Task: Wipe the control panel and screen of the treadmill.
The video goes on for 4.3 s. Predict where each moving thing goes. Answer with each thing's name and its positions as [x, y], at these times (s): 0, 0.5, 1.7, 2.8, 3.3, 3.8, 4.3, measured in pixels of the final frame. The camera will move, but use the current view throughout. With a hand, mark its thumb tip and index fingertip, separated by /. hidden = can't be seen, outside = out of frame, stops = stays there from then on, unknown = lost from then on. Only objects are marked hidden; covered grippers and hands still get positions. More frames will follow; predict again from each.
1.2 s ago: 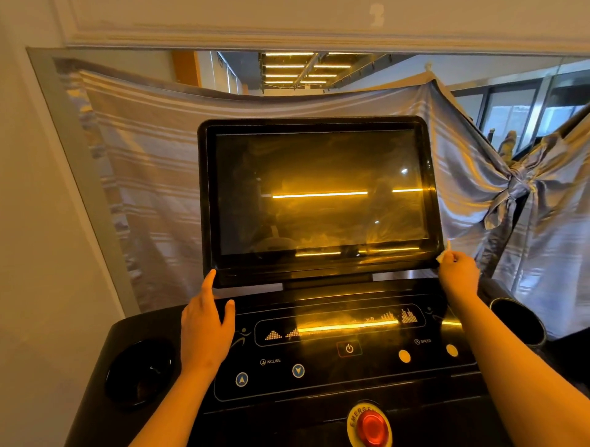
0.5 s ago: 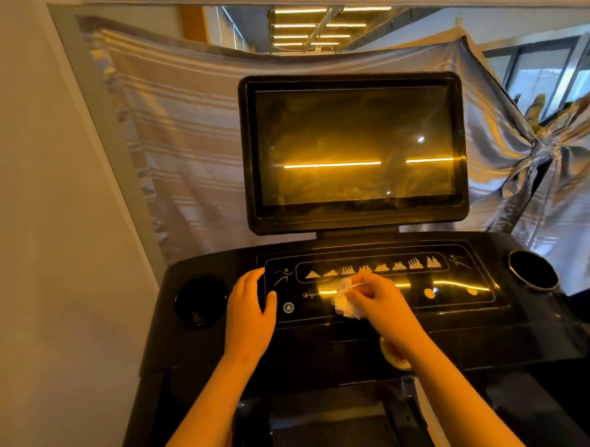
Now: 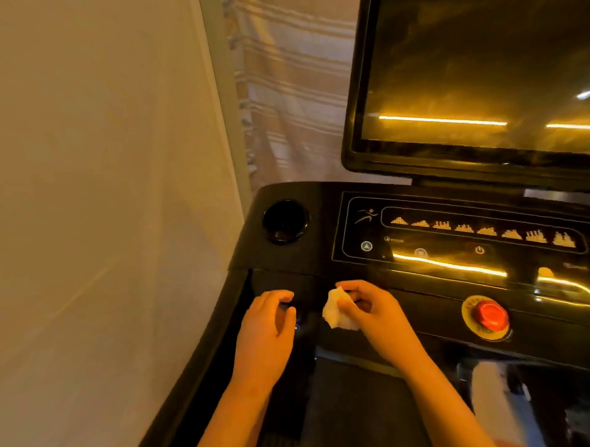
crumpled white wipe: [338, 310] [315, 419] hidden hidden hidden hidden hidden
left hand: [294, 308]/[294, 291] [282, 428]/[280, 407] unknown
right hand: [338, 299]/[334, 283] [307, 407]/[305, 402] unknown

